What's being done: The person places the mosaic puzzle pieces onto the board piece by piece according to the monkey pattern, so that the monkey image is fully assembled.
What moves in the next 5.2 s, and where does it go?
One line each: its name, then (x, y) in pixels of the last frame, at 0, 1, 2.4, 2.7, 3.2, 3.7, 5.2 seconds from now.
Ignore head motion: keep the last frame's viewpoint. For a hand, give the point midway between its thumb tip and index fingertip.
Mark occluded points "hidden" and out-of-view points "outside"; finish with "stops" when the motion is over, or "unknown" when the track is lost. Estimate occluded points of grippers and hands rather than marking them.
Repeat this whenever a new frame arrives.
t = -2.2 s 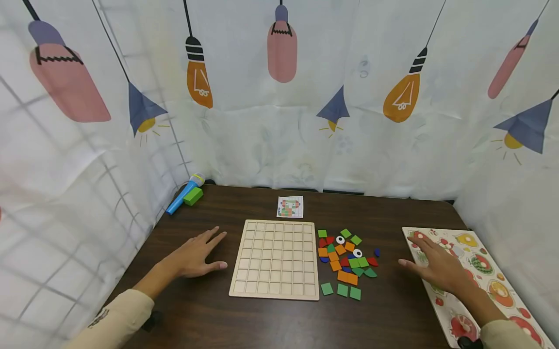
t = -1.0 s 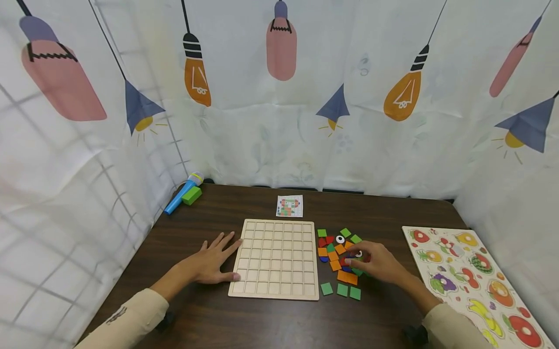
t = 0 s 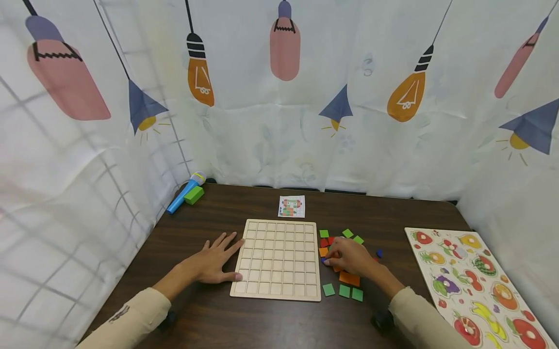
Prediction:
blue semicircle tile: (326, 261) (327, 261) (323, 247) (319, 246) (309, 241) (308, 242) (307, 246)
right hand: (317, 265) (317, 269) (312, 253) (307, 249) (298, 245) (296, 247) (308, 244)

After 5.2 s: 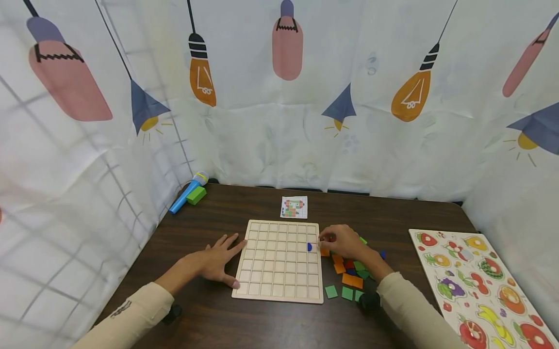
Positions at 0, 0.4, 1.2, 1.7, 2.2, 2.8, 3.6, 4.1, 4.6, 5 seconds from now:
orange square tile: (325, 253) (325, 253) (325, 255) (326, 255) (326, 255) (327, 252) (322, 247) (317, 246) (311, 243) (308, 242)
right hand: (311, 245) (323, 253) (316, 259) (315, 259) (315, 258) (315, 256) (312, 251) (308, 249) (303, 246) (300, 245)

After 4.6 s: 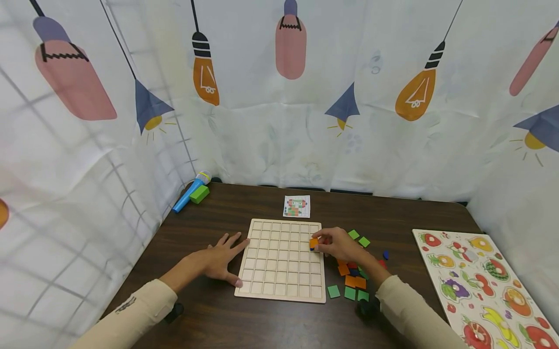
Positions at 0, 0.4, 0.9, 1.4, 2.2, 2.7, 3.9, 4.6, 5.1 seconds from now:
right hand: (305, 246) (303, 245) (298, 247) (295, 248) (303, 242) (323, 238) (326, 244) stops

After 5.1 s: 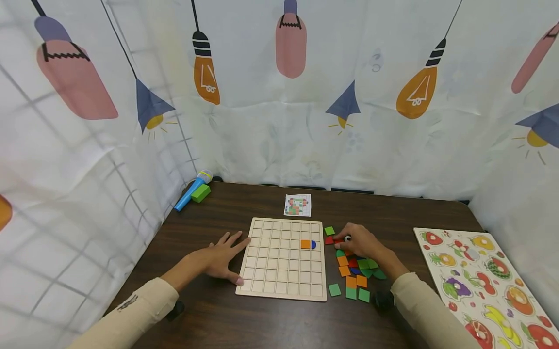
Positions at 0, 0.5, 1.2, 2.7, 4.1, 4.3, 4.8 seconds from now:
red quarter-circle tile: (338, 240) (340, 240) (335, 236) (306, 235) stops
right hand: (327, 245) (328, 247) (325, 242) (296, 235) (311, 234) (319, 241) (322, 247)

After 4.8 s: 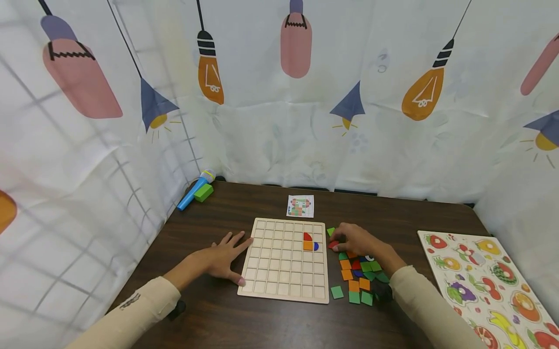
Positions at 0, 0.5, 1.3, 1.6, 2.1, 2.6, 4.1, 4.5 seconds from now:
red quarter-circle tile: (333, 243) (334, 245) (325, 240) (324, 241) (318, 247) (309, 253) stops
right hand: (324, 248) (324, 251) (317, 245) (314, 248) (308, 252) (300, 257) (307, 262) (324, 286)

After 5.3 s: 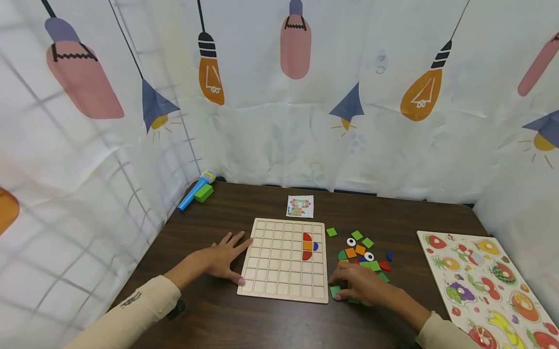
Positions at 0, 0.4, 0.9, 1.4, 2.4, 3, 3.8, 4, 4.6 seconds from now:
green square tile: (335, 291) (337, 291) (338, 285) (322, 264) (295, 252) stops
right hand: (323, 296) (325, 299) (324, 293) (309, 270) (285, 256) (286, 257) (317, 244) (338, 242) (342, 243)

